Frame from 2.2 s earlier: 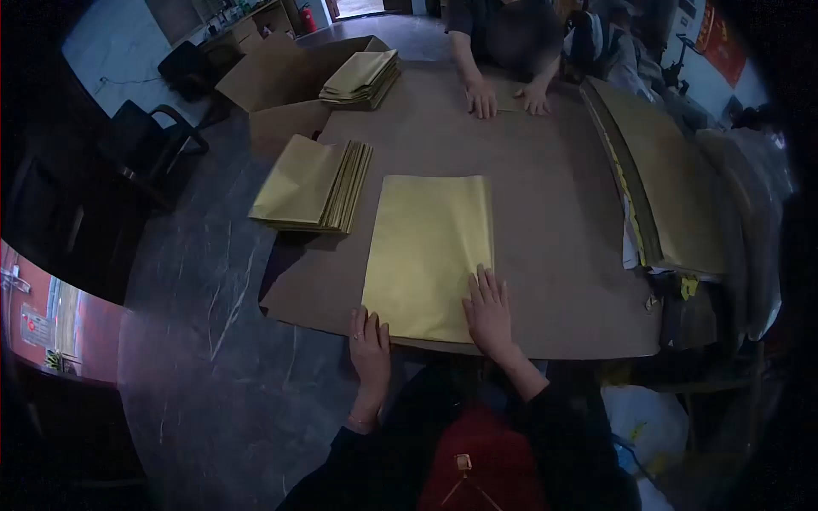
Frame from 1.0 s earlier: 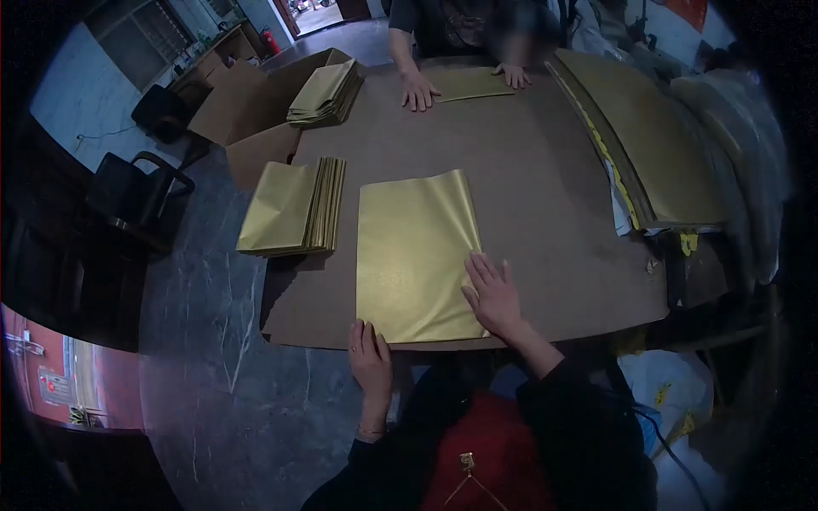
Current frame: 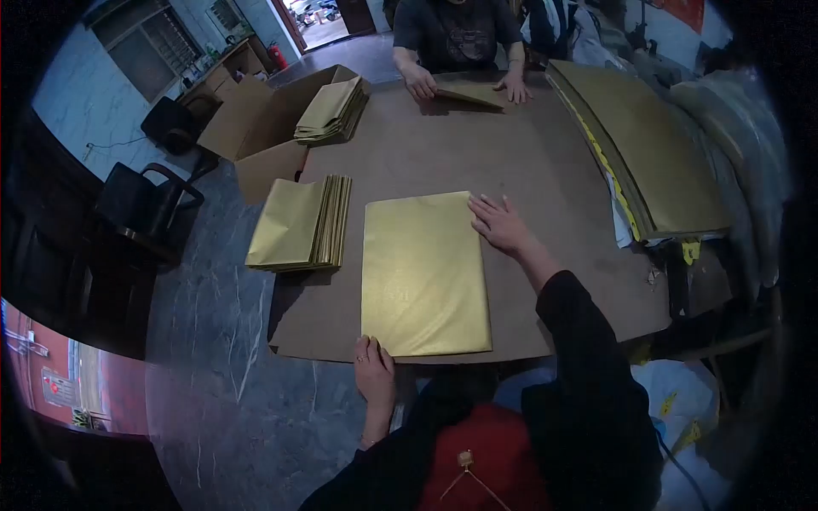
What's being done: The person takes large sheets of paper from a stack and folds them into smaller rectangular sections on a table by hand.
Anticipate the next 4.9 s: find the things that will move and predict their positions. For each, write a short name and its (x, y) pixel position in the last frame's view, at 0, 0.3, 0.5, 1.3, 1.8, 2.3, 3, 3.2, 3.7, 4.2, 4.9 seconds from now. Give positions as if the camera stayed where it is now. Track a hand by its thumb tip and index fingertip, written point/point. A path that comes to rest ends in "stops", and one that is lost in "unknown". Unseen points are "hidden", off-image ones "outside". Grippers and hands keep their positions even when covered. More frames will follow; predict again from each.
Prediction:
folded gold paper sheet: (423, 273) (422, 275) (423, 275) (422, 278) (418, 277) (417, 278) (418, 273) (419, 273) (419, 274) (421, 275) (416, 253)
left hand: (381, 350)/(373, 341) (382, 350)/(373, 341) (381, 349)/(373, 339) (382, 350)/(374, 339) (489, 371)/(472, 335) (422, 364)/(376, 350) (467, 341)/(430, 310) (469, 342)/(432, 311) (471, 344)/(431, 312) (394, 295)/(364, 285) (367, 260)/(361, 266)
right hand: (478, 223)/(473, 201) (474, 216)/(471, 195) (480, 243)/(474, 221) (503, 361)/(484, 346) (504, 361)/(484, 348) (505, 360)/(486, 348) (486, 345)/(468, 322) (481, 287)/(466, 263) (473, 220)/(466, 202) (496, 341)/(484, 327) (453, 205)/(449, 204)

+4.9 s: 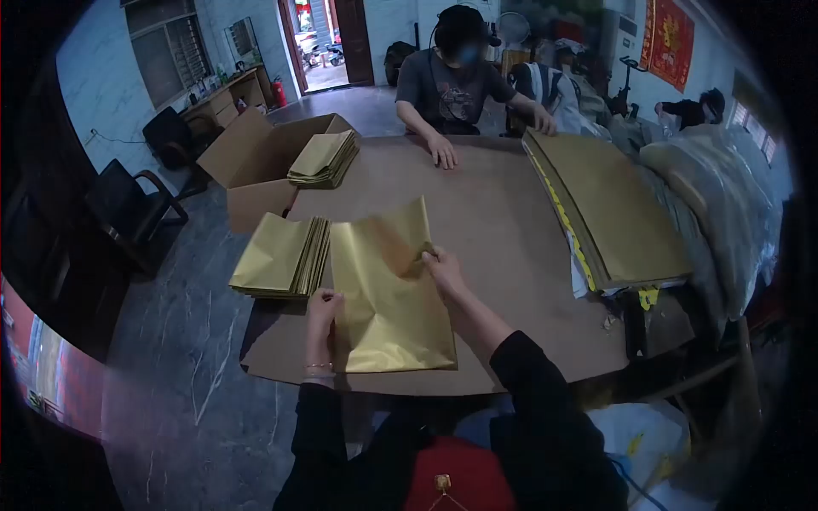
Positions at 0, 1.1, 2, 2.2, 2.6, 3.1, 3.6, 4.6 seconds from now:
folded gold paper sheet: (386, 294) (450, 354) (461, 361) (458, 352) (451, 354) (460, 322) (456, 317) (454, 310)
left hand: (341, 296)/(335, 301) (394, 377)/(404, 351) (498, 301)/(489, 278) (458, 291)/(447, 270) (436, 322)/(445, 297) (407, 321)/(421, 326) (413, 330)/(402, 318) (409, 327)/(401, 312)
right hand: (423, 254)/(419, 253) (499, 398)/(484, 367) (501, 394)/(482, 379) (501, 394)/(482, 379) (502, 401)/(480, 380) (507, 330)/(507, 335) (507, 305)/(513, 315) (502, 290)/(505, 294)

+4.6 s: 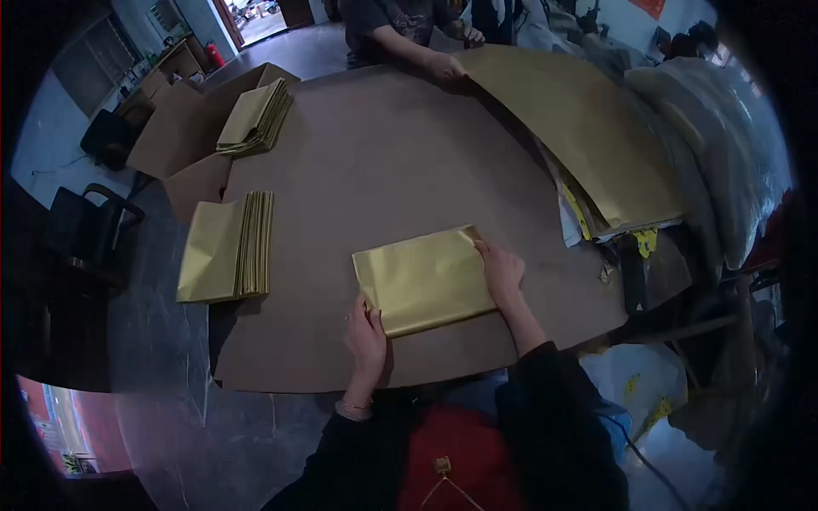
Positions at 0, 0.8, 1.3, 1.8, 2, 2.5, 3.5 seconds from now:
folded gold paper sheet: (424, 280) (418, 277) (420, 281) (422, 303) stops
left hand: (375, 311)/(362, 294) (373, 310)/(357, 294) (373, 308)/(364, 292) (377, 340)/(367, 323) (378, 341)/(368, 324) (377, 341)/(367, 324) (438, 294)/(412, 264)
right hand: (480, 246)/(483, 248) (470, 238)/(473, 238) (465, 235)/(480, 238) (477, 261)/(478, 259) (472, 263)/(473, 258) (467, 258)/(478, 259) (476, 258)/(482, 262)

